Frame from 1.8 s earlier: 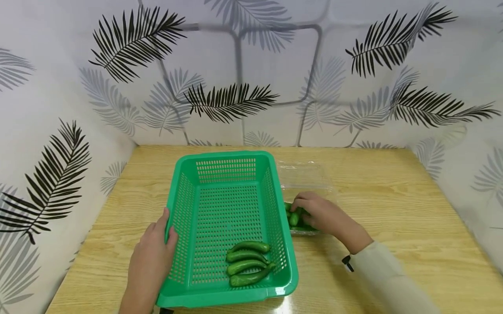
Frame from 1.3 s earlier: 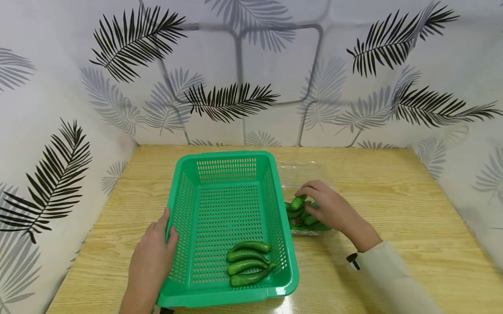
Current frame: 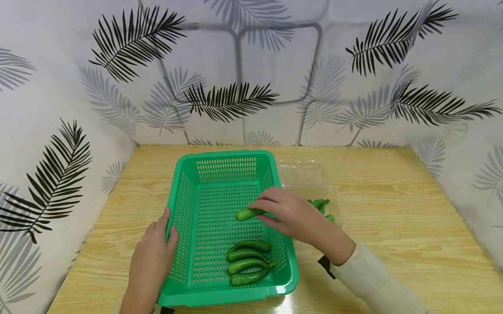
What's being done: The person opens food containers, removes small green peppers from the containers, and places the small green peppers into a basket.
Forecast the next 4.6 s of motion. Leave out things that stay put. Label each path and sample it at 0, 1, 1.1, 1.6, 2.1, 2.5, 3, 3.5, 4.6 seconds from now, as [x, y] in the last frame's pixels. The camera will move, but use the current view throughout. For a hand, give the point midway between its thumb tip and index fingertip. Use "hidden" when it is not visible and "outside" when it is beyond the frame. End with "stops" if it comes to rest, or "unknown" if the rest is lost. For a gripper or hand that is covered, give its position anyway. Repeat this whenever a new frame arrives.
small green pepper: [251, 213] [240, 247] stops
right hand: [256, 210] [247, 241] [247, 242] [248, 240] [241, 235] [263, 208] [297, 196] [307, 202] [306, 198]

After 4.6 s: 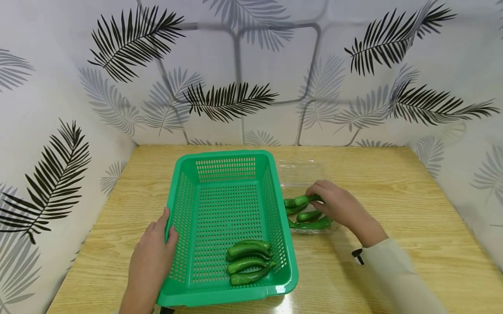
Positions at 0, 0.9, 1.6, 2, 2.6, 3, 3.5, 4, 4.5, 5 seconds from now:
small green pepper: [305, 200] [269, 205] [245, 230] [240, 250] [240, 257] [238, 257] [244, 256] stops
right hand: [306, 197] [276, 203] [252, 226] [248, 244] [250, 248] [245, 248] [259, 219] [289, 206] [305, 208] [305, 212]

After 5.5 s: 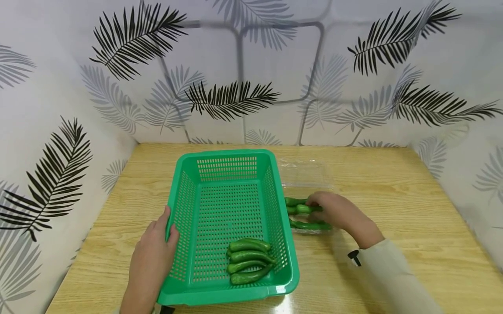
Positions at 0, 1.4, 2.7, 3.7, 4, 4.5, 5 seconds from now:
small green pepper: [307, 208] [261, 212] [242, 266] [240, 271] [247, 270] stops
right hand: [304, 208] [263, 210] [247, 261] [246, 258] [253, 239] [285, 211] [309, 211]

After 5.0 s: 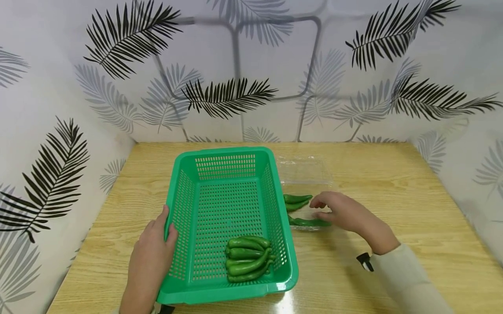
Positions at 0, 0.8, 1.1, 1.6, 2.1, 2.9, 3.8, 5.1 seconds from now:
small green pepper: [314, 222] [306, 221] [303, 215] [300, 203] [259, 213] [238, 224] [242, 231] [251, 234]
right hand: [309, 208] [307, 217] [306, 211] [302, 202] [263, 211] [246, 219] [254, 228] [305, 200]

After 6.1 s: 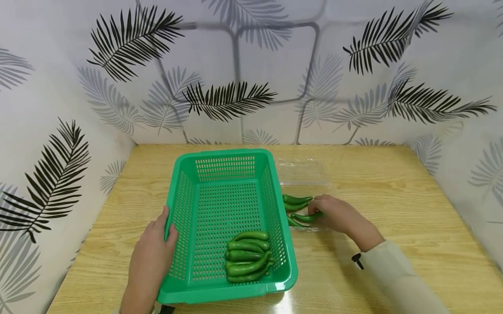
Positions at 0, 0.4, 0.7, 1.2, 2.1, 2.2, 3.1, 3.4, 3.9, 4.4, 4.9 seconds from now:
small green pepper: [307, 217] [309, 212] [308, 204] [280, 208] [241, 223] [242, 226] [243, 237] [244, 236] [251, 236] stops
right hand: [309, 213] [311, 210] [309, 204] [283, 208] [247, 221] [247, 222] [250, 231] [249, 231] [253, 212] [282, 199] [292, 206]

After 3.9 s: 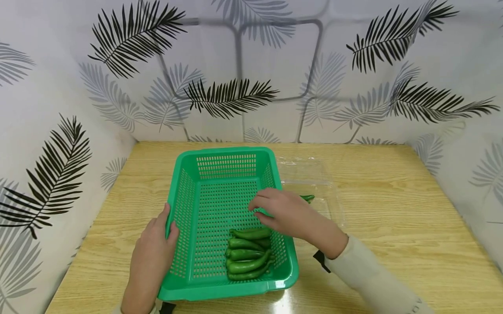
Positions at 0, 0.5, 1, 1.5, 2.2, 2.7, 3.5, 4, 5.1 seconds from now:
small green pepper: [295, 221] [295, 221] [295, 221] [292, 219] [299, 208] [283, 201] [240, 217] [242, 222] [246, 226]
right hand: [254, 210] [283, 198] [293, 205] [287, 214] [300, 206] [286, 201] [245, 212] [248, 217] [248, 210]

